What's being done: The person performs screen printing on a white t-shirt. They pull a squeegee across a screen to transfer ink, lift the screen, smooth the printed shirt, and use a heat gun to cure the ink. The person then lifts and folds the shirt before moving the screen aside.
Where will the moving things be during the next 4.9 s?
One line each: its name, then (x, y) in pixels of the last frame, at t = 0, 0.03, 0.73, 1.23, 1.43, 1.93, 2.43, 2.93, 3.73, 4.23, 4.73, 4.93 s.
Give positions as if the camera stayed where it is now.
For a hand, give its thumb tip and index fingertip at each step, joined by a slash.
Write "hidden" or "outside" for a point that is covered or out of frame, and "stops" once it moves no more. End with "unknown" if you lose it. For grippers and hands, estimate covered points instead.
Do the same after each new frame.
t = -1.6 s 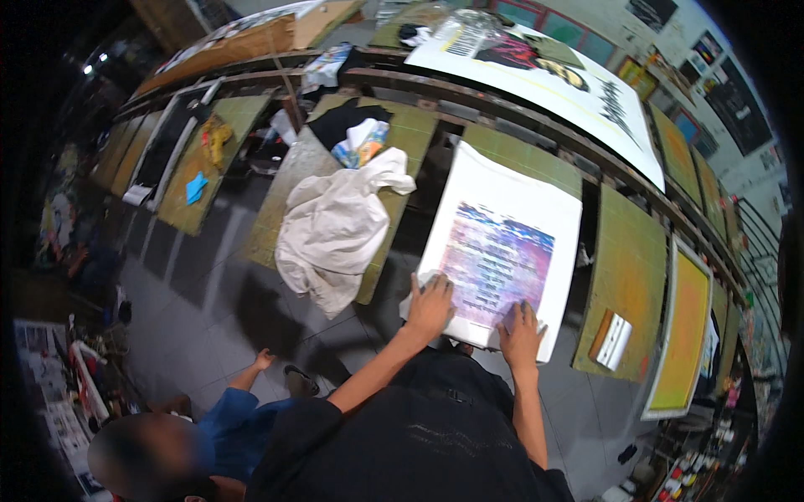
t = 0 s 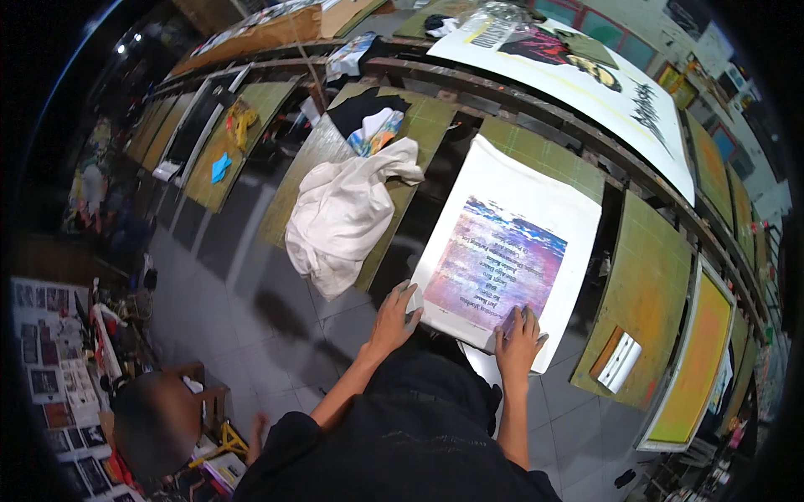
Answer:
yellow heat gun: (239, 122) (239, 122) (239, 122) (239, 122) (239, 122) (239, 122) (240, 115) (255, 120) (255, 116) (255, 117) (227, 139) (216, 151)
left hand: (421, 311)/(415, 285) (421, 311)/(415, 287) (417, 293)/(413, 277) (260, 190)/(240, 179) (249, 176)/(234, 168) (247, 142)/(239, 134) (245, 145)/(241, 142) (253, 137)/(246, 133) (259, 134)/(250, 133) (259, 136)/(256, 137) (225, 173)/(230, 160) (212, 189)/(223, 171)
right hand: (499, 331)/(518, 310) (500, 329)/(519, 308) (510, 311)/(522, 306) (502, 302)/(532, 290) (462, 295)/(503, 273) (419, 299)/(458, 284) (378, 227)/(384, 195) (352, 240)/(352, 208) (283, 229)/(284, 209) (289, 235)/(288, 213) (277, 213)/(272, 191) (241, 202)/(250, 181)

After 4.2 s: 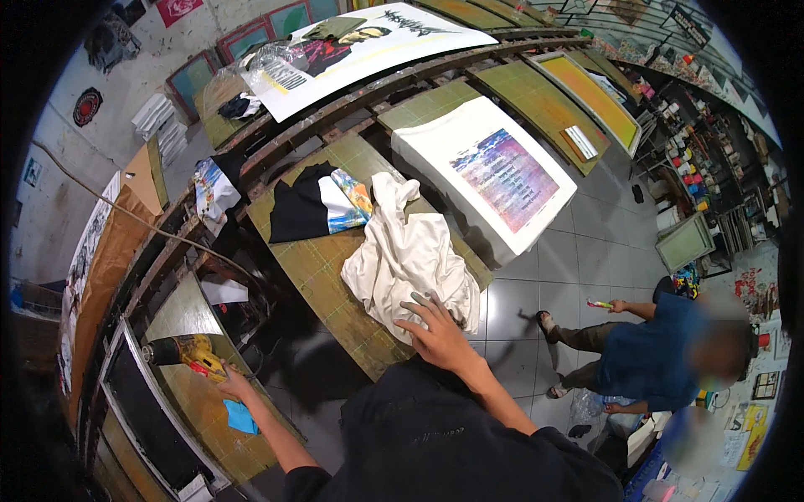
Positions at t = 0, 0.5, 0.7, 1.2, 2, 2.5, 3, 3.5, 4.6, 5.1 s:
yellow heat gun: (193, 353) (227, 381) (243, 399) (383, 407) (559, 331) (561, 262) (560, 210) (562, 178) (533, 153) (526, 137)
left hand: (221, 359)/(216, 365) (275, 404)/(256, 392) (300, 424)/(275, 404) (421, 437)/(403, 417) (559, 383)/(549, 368) (560, 325)/(550, 305) (568, 267)/(554, 261) (578, 228)/(562, 239) (543, 241)/(536, 241) (523, 198)/(517, 200)
right hand: (414, 336)/(397, 322) (386, 338)/(361, 331) (346, 385)/(323, 362) (403, 417)/(374, 405) (535, 363)/(522, 357) (543, 299)/(529, 302) (549, 250)/(533, 258) (556, 216)/(552, 218) (539, 176)/(537, 163) (533, 161)/(526, 151)

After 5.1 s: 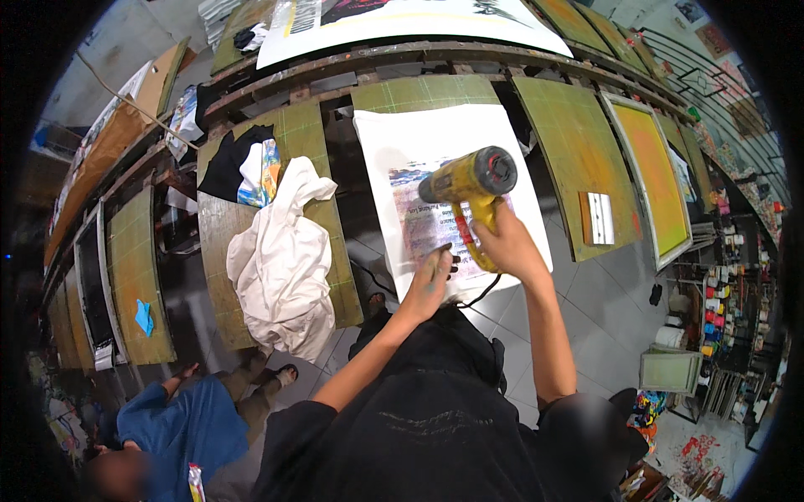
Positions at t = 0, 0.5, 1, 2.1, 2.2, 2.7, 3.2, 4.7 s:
yellow heat gun: (472, 186) (474, 192) (475, 222) (480, 171) (446, 173) (498, 194) (461, 229) (545, 261)
left hand: (446, 258)/(452, 253) (466, 224)/(483, 216) (464, 242)/(465, 245) (474, 198)/(479, 202) (437, 198)/(453, 201) (495, 216)/(488, 220) (458, 250)/(470, 244) (529, 278)/(528, 279)
right hand: (475, 222)/(484, 202) (474, 233)/(480, 200) (470, 258)/(476, 229) (484, 203)/(491, 178) (452, 210)/(461, 183) (499, 229)/(504, 201) (476, 270)/(478, 234) (545, 301)/(549, 272)

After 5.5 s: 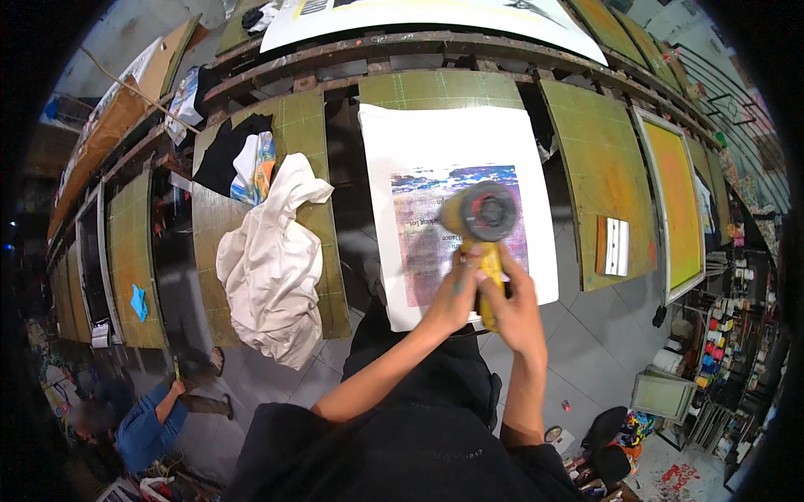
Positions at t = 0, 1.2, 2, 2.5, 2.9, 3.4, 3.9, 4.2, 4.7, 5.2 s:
yellow heat gun: (481, 225) (526, 188) (437, 217) (521, 288) (404, 337) (540, 297) (423, 281) (489, 205) (475, 169) (517, 246)
left hand: (474, 257)/(478, 253) (516, 204)/(510, 215) (424, 244)/(445, 240) (508, 310)/(503, 300) (406, 354)/(419, 324) (518, 313)/(517, 306) (417, 303)/(436, 291) (482, 232)/(480, 234) (466, 197)/(474, 195) (497, 290)/(499, 258)
right hand: (478, 278)/(489, 243) (523, 222)/(533, 199) (434, 269)/(453, 235) (517, 339)/(528, 302) (433, 380)/(434, 333) (528, 348)/(544, 315) (424, 337)/(438, 296) (486, 259)/(497, 225) (479, 216)/(486, 187) (493, 290)/(514, 263)

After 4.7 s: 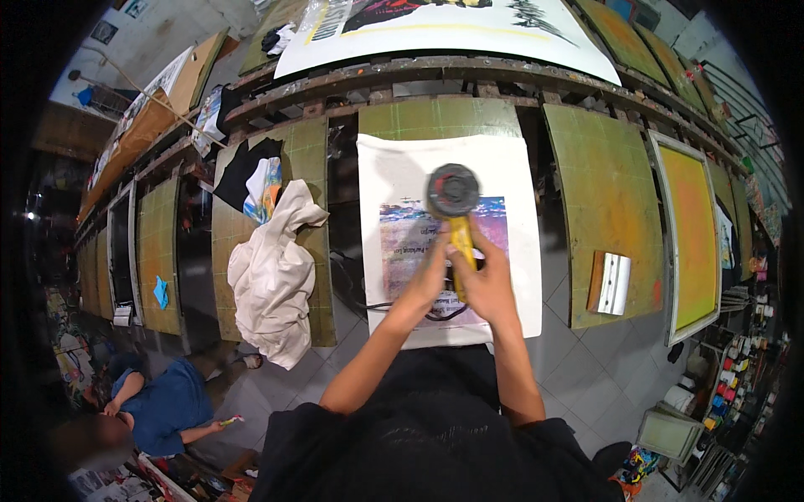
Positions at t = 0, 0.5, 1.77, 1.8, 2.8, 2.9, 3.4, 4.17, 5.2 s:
yellow heat gun: (454, 203) (479, 283) (381, 403) (373, 401) (198, 307) (190, 292) (162, 263) (161, 244) (150, 246)
left hand: (442, 231)/(458, 226) (475, 320)/(481, 289) (350, 422)/(354, 402) (343, 422)/(347, 402) (191, 326)/(190, 316) (184, 315)/(183, 307) (157, 277)/(164, 281) (162, 255)/(169, 258) (156, 267)/(158, 264)
right hand: (449, 251)/(463, 222) (455, 323)/(483, 297) (378, 406)/(378, 391) (370, 405)/(370, 391) (206, 333)/(214, 321) (195, 320)/(203, 310) (163, 285)/(174, 278) (166, 256)/(176, 247) (163, 256)/(162, 233)

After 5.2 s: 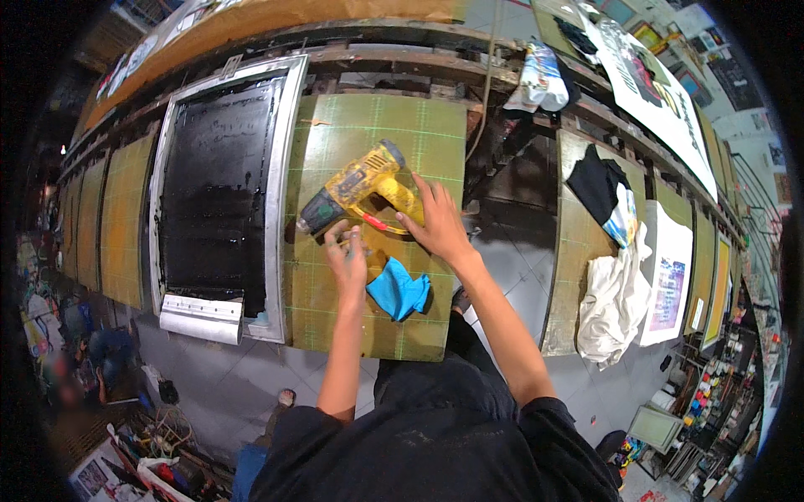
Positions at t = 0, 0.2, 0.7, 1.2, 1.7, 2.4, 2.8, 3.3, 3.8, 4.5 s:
left hand: (354, 228)/(346, 223) (364, 241)/(355, 232) (538, 340)/(535, 338) (614, 367)/(613, 364) (630, 327)/(628, 326) (597, 315)/(594, 319) (590, 317)/(587, 318) (573, 315)/(571, 312) (575, 316)/(570, 312) (600, 330)/(597, 324)
right hand: (402, 217)/(419, 176) (437, 251)/(456, 209) (544, 364)/(544, 356) (594, 376)/(596, 368) (632, 371)/(632, 365) (656, 336)/(663, 330) (648, 330)/(651, 323) (650, 329)/(647, 327) stops

